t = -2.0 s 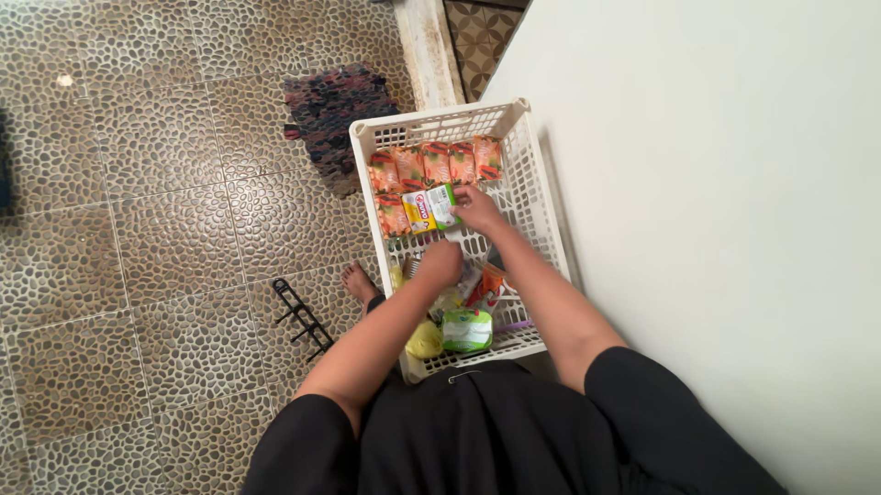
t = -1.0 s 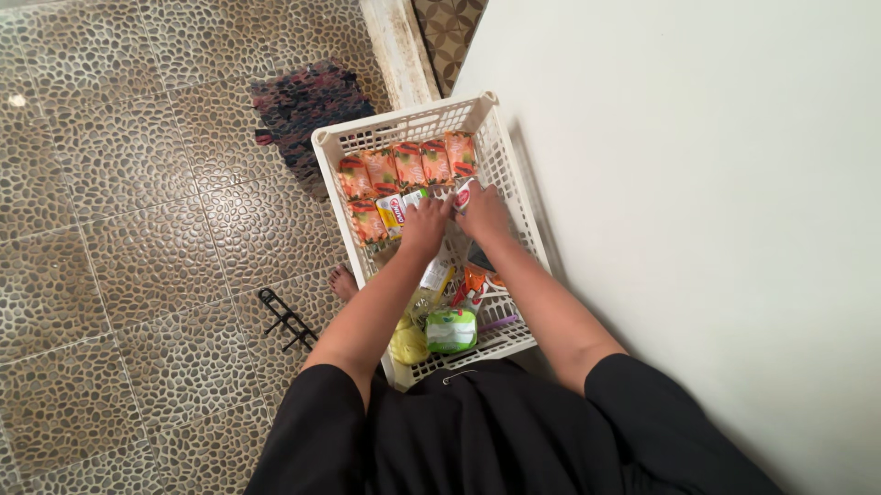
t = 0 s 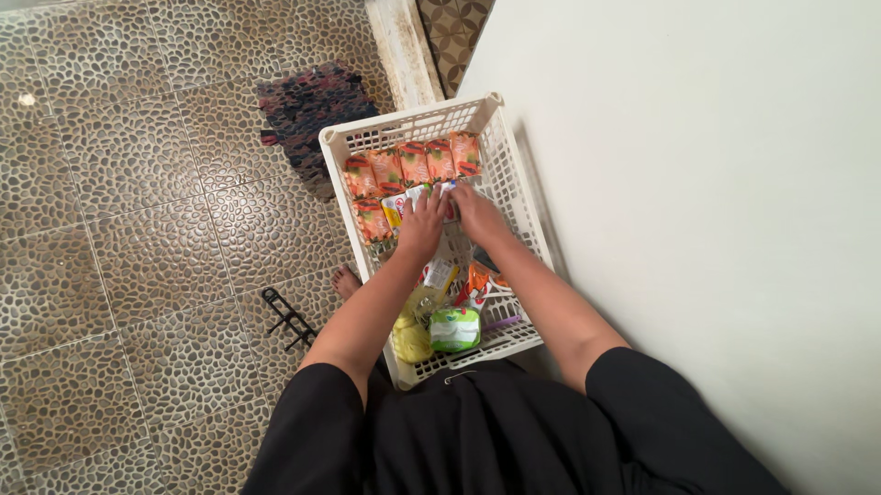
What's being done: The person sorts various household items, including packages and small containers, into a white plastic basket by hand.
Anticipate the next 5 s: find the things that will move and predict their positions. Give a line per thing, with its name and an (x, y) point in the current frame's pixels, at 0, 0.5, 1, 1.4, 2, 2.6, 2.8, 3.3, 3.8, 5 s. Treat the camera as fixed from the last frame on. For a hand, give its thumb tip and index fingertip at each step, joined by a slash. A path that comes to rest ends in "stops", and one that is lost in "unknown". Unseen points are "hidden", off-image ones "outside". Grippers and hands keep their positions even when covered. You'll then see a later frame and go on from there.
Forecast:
yellow and white soap box: (440, 275) (439, 279) (484, 194) (472, 186) (474, 196) stops
round red and blue item: (475, 224) (475, 224) (475, 224) hidden hidden (469, 240) (469, 244) (448, 220) (361, 174) (356, 171)
beige scrub brush: hidden hidden hidden (404, 256) (404, 256) (404, 256) (404, 256) (421, 224) hidden (396, 165)
left hand: (434, 221)/(443, 190) (450, 229)/(467, 206) (438, 235)/(452, 210) (471, 256)/(484, 232) (470, 253)/(471, 222) (468, 252)/(463, 231) (468, 261)/(460, 235) (420, 232)/(418, 208) (378, 238)/(370, 211) (443, 247)/(440, 219)
right hand: (465, 207)/(454, 193) (440, 277)/(425, 268) (488, 209)/(490, 185) (484, 196)/(486, 165) (485, 207)/(483, 186) (478, 249)/(474, 235) (472, 259)/(470, 244) (444, 231)/(449, 215) (373, 172)/(376, 167) (410, 176)/(405, 158)

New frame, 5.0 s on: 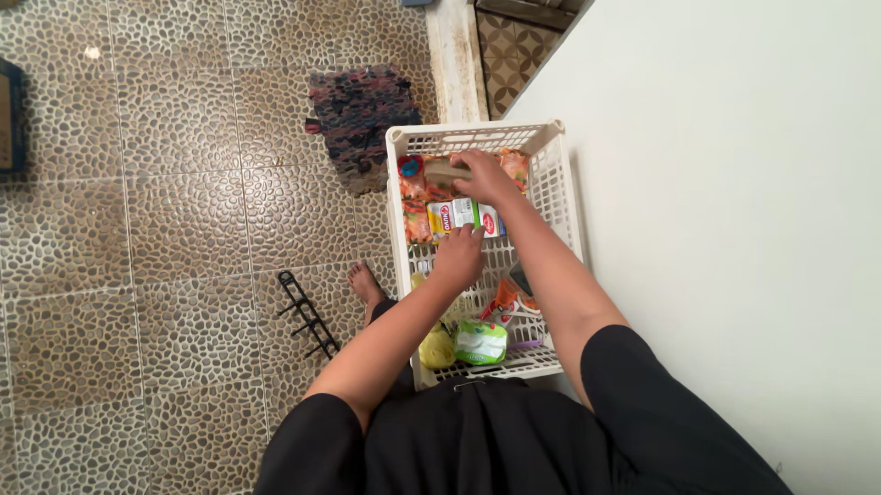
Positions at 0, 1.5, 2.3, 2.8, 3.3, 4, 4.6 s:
black square container: (522, 278) (523, 276) (515, 177) stops
orange and white goggles: (515, 296) (515, 296) (515, 296) (515, 296) (512, 283) (506, 233) (511, 251)
left hand: (478, 258)/(479, 230) (472, 266)/(476, 238) (475, 268)/(472, 237) (473, 274)/(475, 243) (483, 288)/(490, 249) (489, 235)/(487, 218) (489, 237)/(500, 237)
right hand: (457, 183)/(456, 165) (528, 296)/(524, 265) (516, 197)/(514, 155) (516, 245)/(515, 227) (509, 293)/(514, 276) (531, 228)/(531, 209) (536, 238)/(534, 222)

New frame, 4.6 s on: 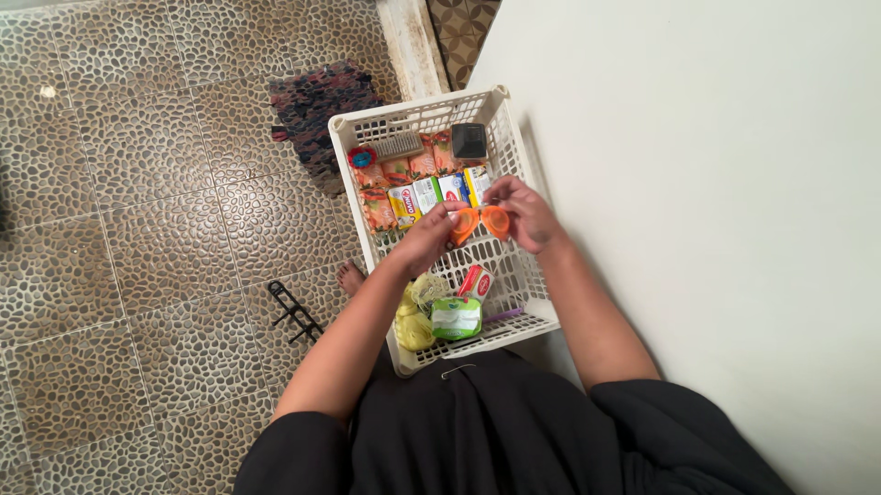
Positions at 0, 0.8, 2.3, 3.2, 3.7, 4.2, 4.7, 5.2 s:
orange and white goggles: (480, 223) (435, 212) (422, 220) (432, 208) (444, 212) (446, 232) (454, 232) (490, 159)
left hand: (458, 213)/(469, 212) (433, 200)/(431, 193) (421, 212)/(406, 194) (424, 202)/(428, 198) (436, 212)/(431, 194) (456, 238)/(447, 213) (463, 241)/(428, 203) (440, 234)/(408, 205)
right hand: (504, 206)/(498, 191) (455, 228)/(459, 206) (452, 234)/(459, 233) (465, 234)/(454, 228) (478, 211)/(463, 213) (463, 224)/(462, 224) (450, 242)/(447, 219) (478, 167)/(485, 161)

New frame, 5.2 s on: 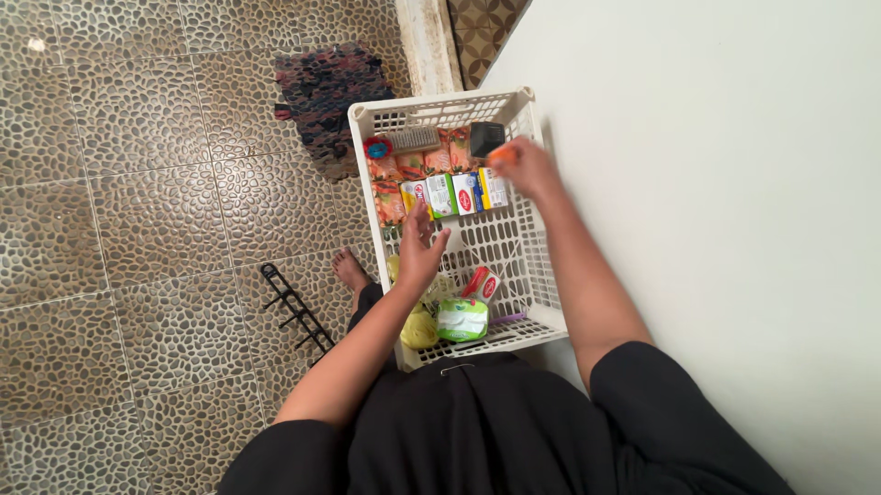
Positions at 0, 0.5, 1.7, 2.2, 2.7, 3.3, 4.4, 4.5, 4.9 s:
orange and white goggles: (502, 157) hidden (489, 192) (469, 193) (469, 184) (467, 185) (497, 156) (495, 158) (500, 148)
red toothpaste box: (480, 285) (480, 285) (479, 263) (512, 144) (513, 163) (511, 185) stops
left hand: (447, 230)/(417, 198) (439, 230)/(432, 211) (433, 230)/(429, 214) (470, 224)/(476, 206) (469, 211)/(476, 200) (473, 190)/(464, 172) (415, 191)/(407, 171) (411, 193)/(403, 173) (419, 201)/(413, 179)
right hand: (491, 165)/(498, 158) (504, 151)/(505, 147) (485, 268)/(481, 256) (516, 163)/(516, 157) (503, 188)/(503, 181) (477, 190)/(474, 174) (510, 137)/(505, 121) (509, 137)/(505, 117) (467, 240)/(457, 204)

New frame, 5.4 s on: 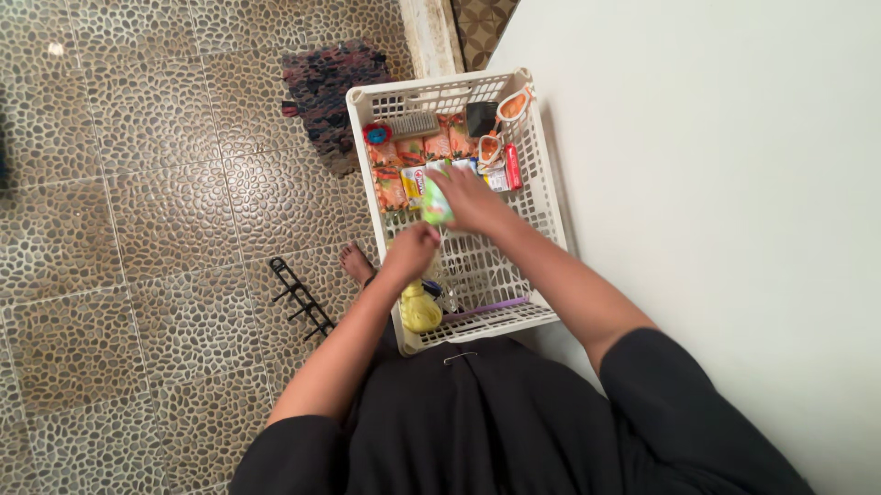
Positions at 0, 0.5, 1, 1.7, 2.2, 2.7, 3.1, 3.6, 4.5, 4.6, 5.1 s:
green wipes pack: (436, 201) (401, 179) (393, 167) (403, 176) stops
yellow plastic bag: (420, 307) (426, 309) (451, 203) (490, 157) stops
black plastic hook: hidden hidden (424, 282) (420, 278) (438, 261) (487, 149) (445, 166) (446, 163) (476, 158) (477, 156) (469, 167)
dark blue box with white label: (432, 289) (432, 289) (432, 289) (432, 289) (432, 289) (431, 303) (431, 311) (465, 220) (442, 161) (440, 168) (442, 174)
left hand: (431, 238)/(436, 237) (425, 278)/(421, 268) (434, 203)/(437, 174) (414, 197)/(414, 177) (426, 209)/(424, 190) (439, 290)/(441, 277) (426, 285)/(426, 280) (442, 205)/(442, 190) (500, 218)/(497, 192) (498, 217)/(500, 194) (477, 203)/(476, 183)
right hand: (447, 228)/(427, 169) (412, 206)/(409, 159) (450, 218)/(458, 199) (414, 275)/(423, 255) (430, 266)/(430, 251) (496, 162)/(502, 157) (455, 176)/(460, 169) (466, 227)/(460, 222) (440, 178)/(451, 165) (441, 182)/(448, 172) (501, 306)/(491, 299)

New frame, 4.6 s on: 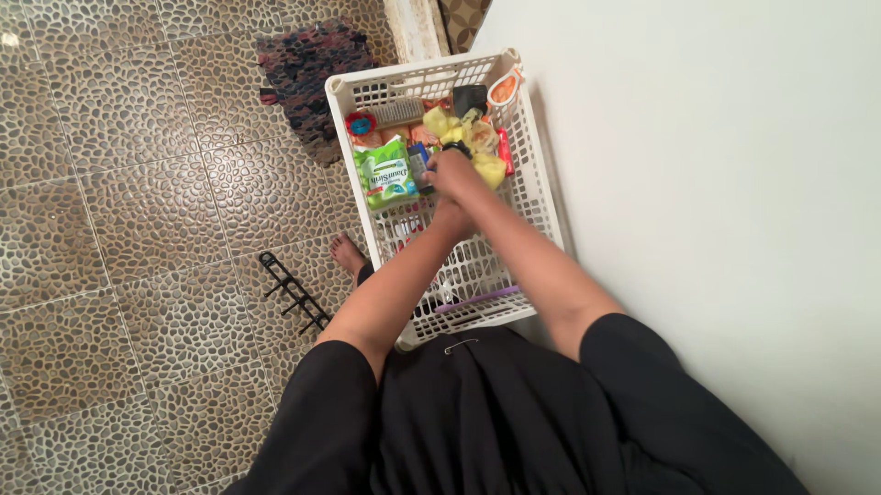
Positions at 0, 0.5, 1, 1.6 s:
black plastic hook: (457, 148) (449, 161) stops
purple toothbrush: (476, 298) (468, 305) (487, 294) (426, 152)
left hand: (483, 209)/(484, 185) (460, 197)/(457, 176) (436, 308)/(442, 303) (442, 313)/(443, 304)
right hand: (421, 177)/(428, 167) (492, 299)/(482, 292) (495, 292)/(489, 292) (442, 174)/(443, 164)

